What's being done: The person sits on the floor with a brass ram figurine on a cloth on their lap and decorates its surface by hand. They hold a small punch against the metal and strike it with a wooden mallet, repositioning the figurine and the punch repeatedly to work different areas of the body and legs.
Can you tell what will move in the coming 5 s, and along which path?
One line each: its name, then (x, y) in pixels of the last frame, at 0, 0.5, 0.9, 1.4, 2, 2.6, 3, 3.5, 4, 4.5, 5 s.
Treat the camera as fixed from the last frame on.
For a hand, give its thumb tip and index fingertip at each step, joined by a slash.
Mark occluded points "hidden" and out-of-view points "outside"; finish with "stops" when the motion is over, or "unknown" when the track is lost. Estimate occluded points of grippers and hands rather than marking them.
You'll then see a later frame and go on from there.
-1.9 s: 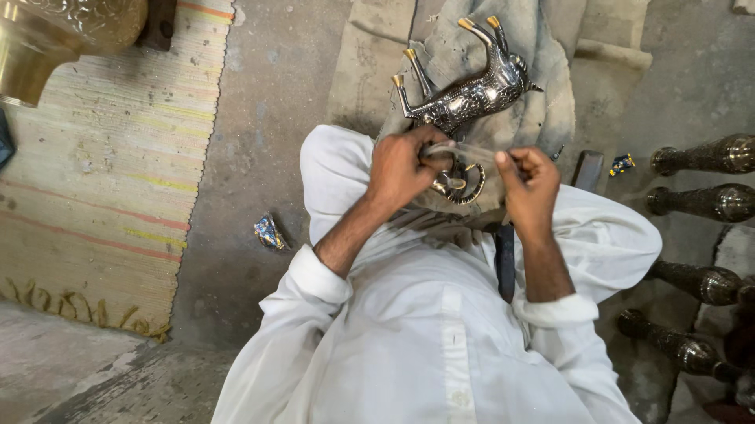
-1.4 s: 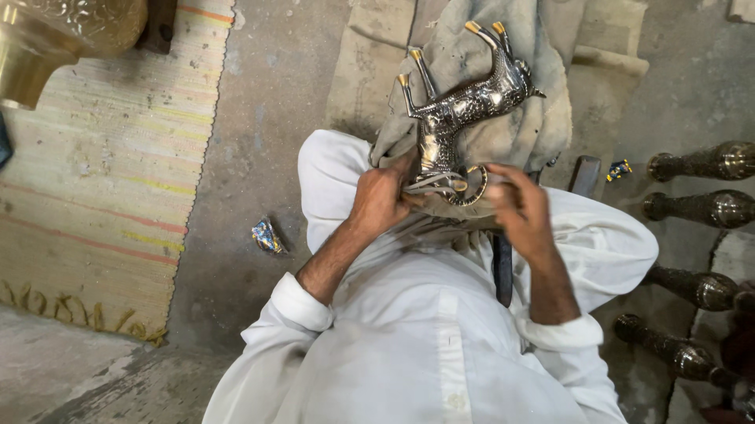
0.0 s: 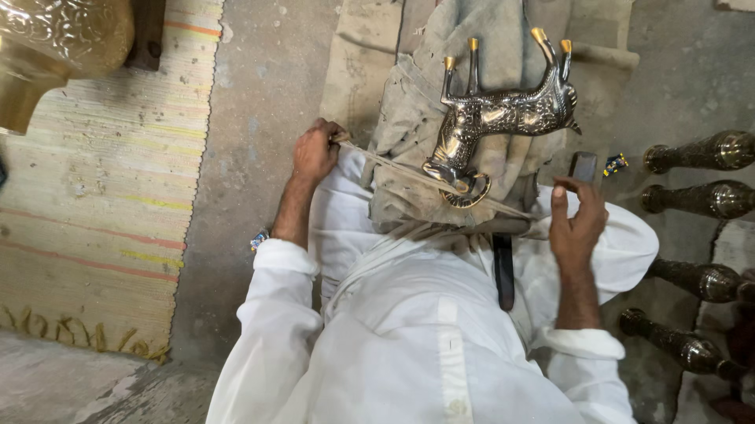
small brown-handled punch: (321, 126) (318, 101) (334, 101) (355, 102) (380, 102) (364, 107) (352, 110) (410, 101) (468, 102) (475, 108) (467, 107)
dark wooden mallet stick: (504, 270) hidden hidden hidden hidden hidden hidden (499, 268) (580, 214) (605, 126) (608, 90)
left hand: (337, 137)/(344, 125) (326, 103)/(330, 96) (398, 92)/(410, 82) (410, 106)/(395, 106) (406, 104)/(402, 102) (420, 113)/(415, 85) (356, 106)/(354, 99) (420, 119)/(416, 92) (471, 121)/(463, 95) (468, 127)/(472, 101) (460, 123)/(469, 103)
right hand: (553, 187)/(556, 183) (467, 204)/(484, 162) (470, 204)/(484, 167) (471, 200)/(486, 166) (467, 206)/(485, 177) (472, 206)/(488, 176) (488, 202)/(495, 174) (490, 237)/(505, 222) (573, 204)/(562, 200) (597, 127)/(609, 120) (647, 103)/(634, 83)

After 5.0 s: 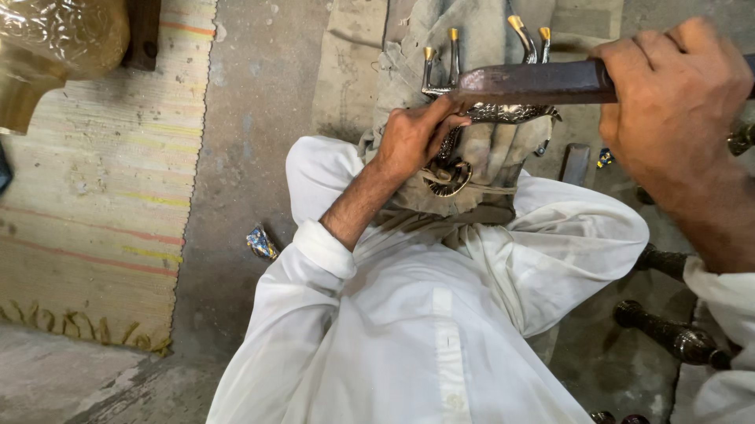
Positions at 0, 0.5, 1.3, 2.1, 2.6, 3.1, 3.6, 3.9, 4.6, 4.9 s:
small brown-handled punch: (457, 101) (468, 101) (474, 102) (481, 101) (484, 104) (489, 105) (485, 107) (484, 109) (469, 98) (470, 99)
dark wooden mallet stick: (596, 81) (609, 79) (608, 80) (657, 78) (613, 97) (636, 97) (671, 99) (613, 108) (605, 88) (608, 83)
left hand: (450, 117)/(458, 97) (459, 122)/(463, 92) (473, 119)/(470, 92) (475, 122)/(479, 91) (475, 123)/(482, 91) (476, 125)/(486, 94) (473, 125)/(485, 95) (470, 126)/(482, 97) (465, 120)/(471, 87) (462, 121)/(471, 87)
right hand: (632, 94)/(618, 74) (632, 93)/(621, 72) (625, 89)/(626, 76) (640, 111)/(650, 91) (637, 118)/(643, 102) (631, 118)/(646, 99) (630, 127)/(644, 107) (644, 138)/(639, 112) (631, 102)/(624, 72) (647, 105)/(639, 73)

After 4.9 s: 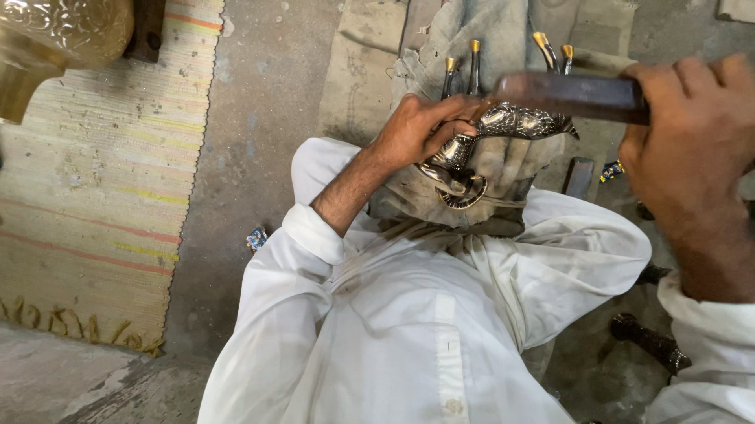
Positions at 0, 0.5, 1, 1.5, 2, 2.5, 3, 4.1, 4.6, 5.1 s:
small brown-handled punch: (480, 108) (478, 106) (483, 108) (486, 109) (483, 113) (486, 114) (422, 100) (425, 101) (429, 101) (433, 103)
dark wooden mallet stick: (619, 100) (621, 84) (666, 71) (651, 83) (623, 99) (632, 97) (580, 90) (480, 26) (473, 26) (498, 26)
left hand: (471, 130)/(482, 97) (469, 130)/(476, 98) (471, 131)/(481, 98) (472, 130)/(483, 96) (471, 129)/(483, 100) (470, 129)/(483, 101) (445, 118)/(430, 104) (447, 117)/(431, 104) (451, 118)/(437, 106) (453, 121)/(440, 107)
right hand: (657, 124)/(651, 93) (646, 105)/(634, 81) (655, 117)/(649, 88) (626, 101)/(639, 69) (652, 123)/(646, 96) (646, 121)/(653, 88) (579, 130)/(601, 104) (503, 15)/(500, 1) (511, 27)/(495, 15) unknown

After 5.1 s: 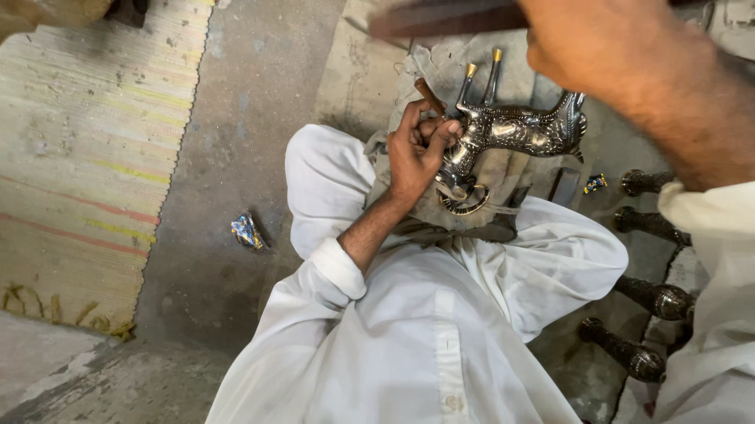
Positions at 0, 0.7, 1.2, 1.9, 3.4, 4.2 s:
small brown-handled punch: (433, 101) (441, 106) (446, 103) (442, 116) stops
dark wooden mallet stick: (508, 33) (544, 37) (550, 47) (558, 60) (541, 50) (549, 56)
left hand: (451, 122)/(440, 106) (454, 128)/(441, 106) (457, 126)/(445, 104) (455, 135)/(440, 117) stops

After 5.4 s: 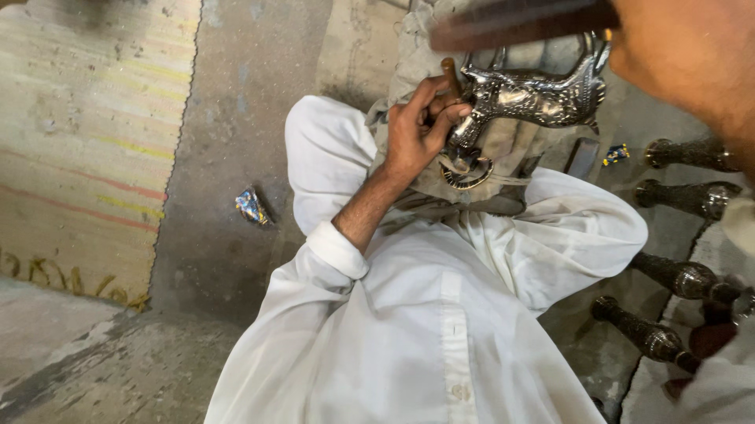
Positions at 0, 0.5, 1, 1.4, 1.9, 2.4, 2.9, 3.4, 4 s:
small brown-handled punch: (454, 82) (440, 87) (431, 93) (433, 91) (440, 92) (443, 97) (414, 93) (411, 77) (425, 64)
dark wooden mallet stick: (566, 15) (591, 36) (590, 91) (523, 34) (517, 12) (537, 9) (562, 58) (518, 178) (478, 172)
left hand: (464, 106)/(451, 79) (458, 113)/(443, 92) (453, 110)/(433, 97) (453, 107)/(434, 97) (458, 111)/(439, 99) (459, 115)/(442, 101) (439, 109)/(424, 98) (429, 106)/(421, 81) (439, 100)/(437, 71)
right hand: (632, 29)/(630, 17) (606, 64)/(595, 23) (597, 118)/(598, 72) (571, 44)/(551, 12) (582, 32)/(563, 12) (589, 20)/(572, 9) (595, 88)/(592, 48) (486, 194)/(492, 183) (446, 189)/(459, 181)

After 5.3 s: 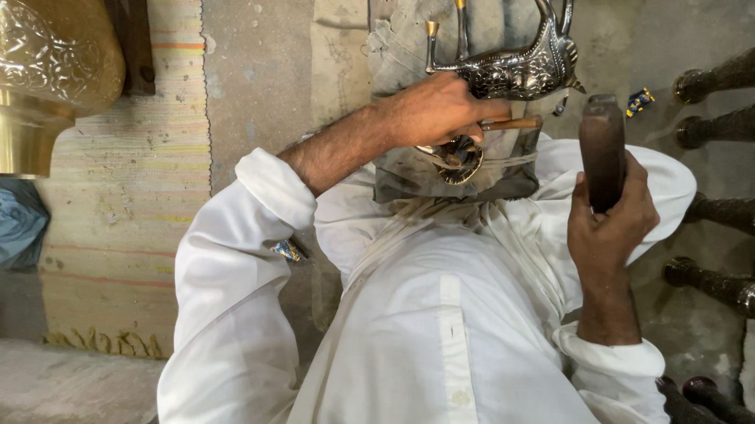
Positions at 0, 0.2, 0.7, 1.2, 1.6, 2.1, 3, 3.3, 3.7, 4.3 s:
small brown-handled punch: (501, 125) (503, 126) (505, 125) (505, 123) (508, 121) (510, 120) (512, 114) (513, 113) (514, 115) (522, 94)
dark wooden mallet stick: (604, 171) (612, 170) (591, 166) (591, 164) (596, 157) (621, 165) (611, 157) (662, 155) (659, 158) (564, 172)
left hand: (482, 139)/(502, 112) (483, 138)/(502, 112) (484, 139)/(502, 112) (484, 136)/(500, 110) (485, 134)/(508, 106) (485, 136)/(511, 110) (487, 131)/(510, 102) (488, 130)/(513, 101) (489, 131)/(509, 107) (496, 122)/(507, 89)
right hand: (580, 184)/(604, 155) (584, 180)/(610, 158) (587, 177)/(611, 157) (591, 174)/(616, 155) (589, 180)/(621, 152) (592, 172)/(622, 158) (592, 173)/(625, 142) (590, 169)/(622, 148) (593, 169)/(624, 151) (540, 197)/(557, 181)

